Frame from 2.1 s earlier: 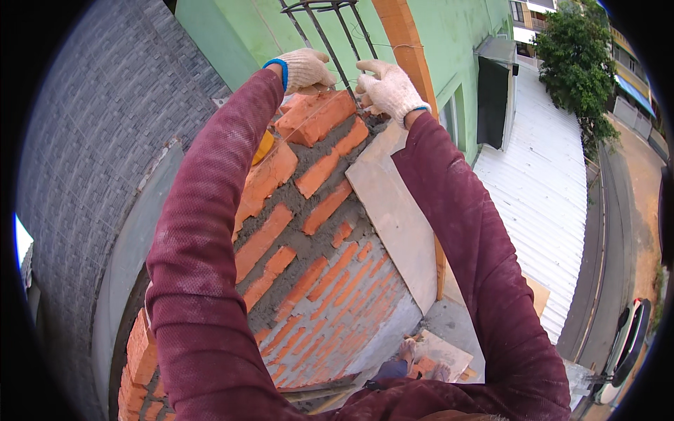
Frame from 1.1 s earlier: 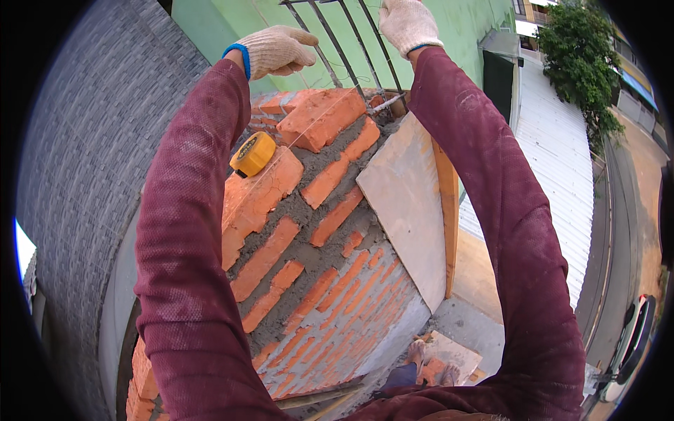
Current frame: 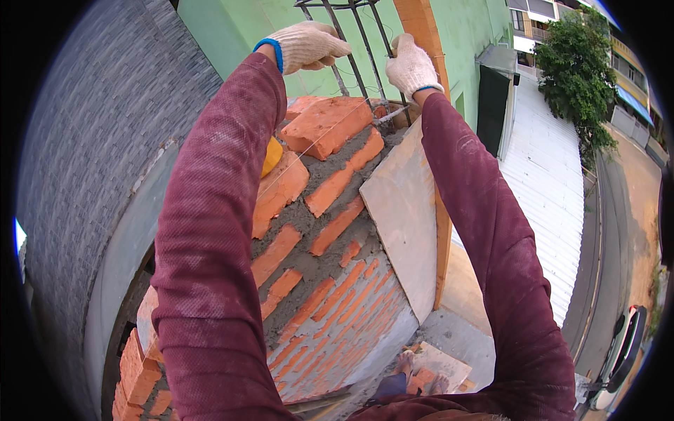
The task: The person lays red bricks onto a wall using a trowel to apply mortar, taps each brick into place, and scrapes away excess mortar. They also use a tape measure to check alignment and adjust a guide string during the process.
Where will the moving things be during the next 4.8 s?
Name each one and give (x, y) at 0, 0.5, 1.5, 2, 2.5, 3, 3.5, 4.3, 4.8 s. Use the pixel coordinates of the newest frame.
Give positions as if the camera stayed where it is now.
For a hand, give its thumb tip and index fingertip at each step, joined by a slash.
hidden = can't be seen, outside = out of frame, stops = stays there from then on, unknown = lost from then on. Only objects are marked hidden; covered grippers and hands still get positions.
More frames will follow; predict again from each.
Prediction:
thin white guide string: (316, 140) (316, 143) (332, 125) hidden hidden hidden (287, 151) (283, 137) (286, 113)
left hand: (351, 49)/(340, 39) (333, 39)/(329, 37) (373, 2)/(388, 1) (369, 49)/(393, 41) (386, 56)/(379, 52) (428, 14)/(414, 15) (337, 67)/(328, 55) (341, 78)/(327, 83) (341, 55)/(327, 58)
right hand: (394, 57)/(397, 44) (398, 60)/(396, 55) (391, 60)/(393, 53) (391, 58)/(391, 51) (404, 54)/(399, 37) (434, 36)/(430, 35) (466, 41)/(460, 42) (454, 24)/(445, 24) (433, 15)/(435, 15)

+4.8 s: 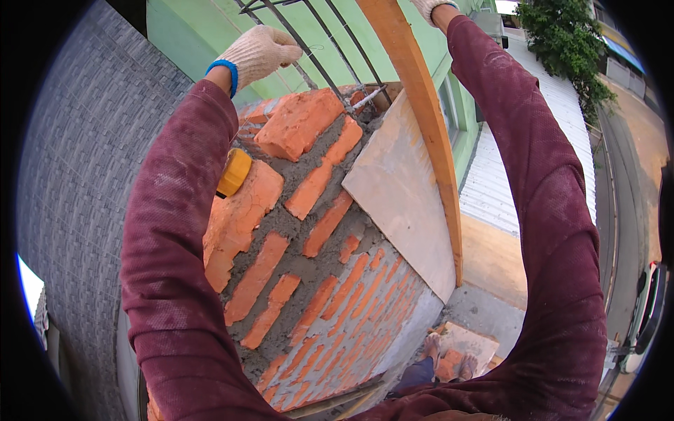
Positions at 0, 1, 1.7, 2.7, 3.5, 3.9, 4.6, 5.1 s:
thin white guide string: (263, 121) (241, 124) (249, 117) (248, 119) (274, 107) (275, 106) (266, 106) (265, 104)
left hand: (299, 54)/(288, 59) (283, 42)/(267, 44) (353, 14)/(355, 16) (404, 17)/(372, 5) (410, 21)/(361, 21) (409, 24)/(333, 14) (407, 23)/(332, 12) (388, 6)/(340, 3)
right hand: outside (418, 3)/outside outside (419, 4)/(418, 8) (355, 12)/(359, 5) (363, 5)/outside (334, 9)/outside (349, 6)/outside

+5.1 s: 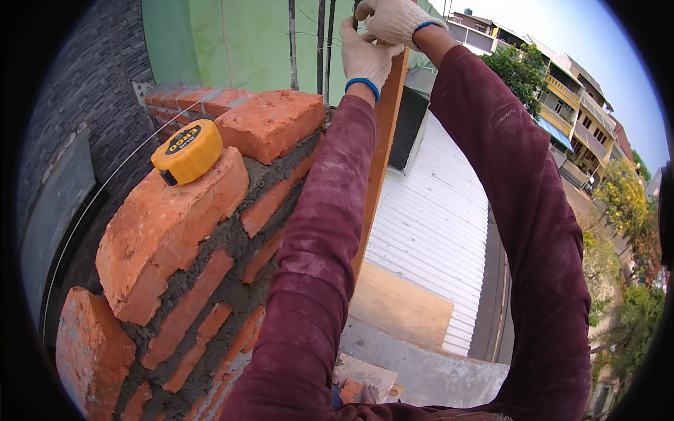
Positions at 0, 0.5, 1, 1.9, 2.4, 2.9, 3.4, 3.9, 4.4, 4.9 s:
thin white guide string: (226, 83) (221, 89) (214, 93) (189, 109) (191, 107) (181, 114) (202, 97) (200, 97) (194, 103) (133, 155)
left hand: (402, 43)/(357, 18) (397, 42)/(359, 19) (393, 41)/(366, 19) (392, 36)/(360, 18) (393, 39)/(358, 17) (391, 40)/(365, 19) (382, 49)/(368, 16) (377, 47)/(361, 20) (383, 50)/(365, 21) (376, 74)/(343, 47)
right hand: (370, 25)/(369, 18) (363, 11)/(371, 1) (371, 14)/(372, 0) (392, 28)/(367, 1) (386, 33)/(371, 12) (368, 28)/(373, 17) (379, 30)/(381, 22) (371, 28)/(373, 21) (371, 36)/(372, 25) outside/(374, 4)

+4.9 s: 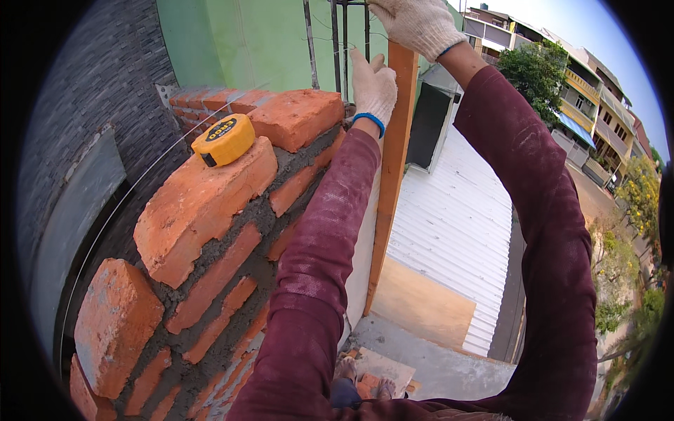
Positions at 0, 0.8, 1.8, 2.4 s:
yellow tape measure: (223, 140) (219, 139) (357, 310) (387, 300)
left hand: (389, 74)/(358, 49) (243, 313)/(237, 282) (366, 312)/(350, 289) (328, 232)/(316, 228)
right hand: (375, 6)/(381, 9) (200, 172)/(228, 131) (348, 336)/(358, 290) (381, 302)/(370, 275)

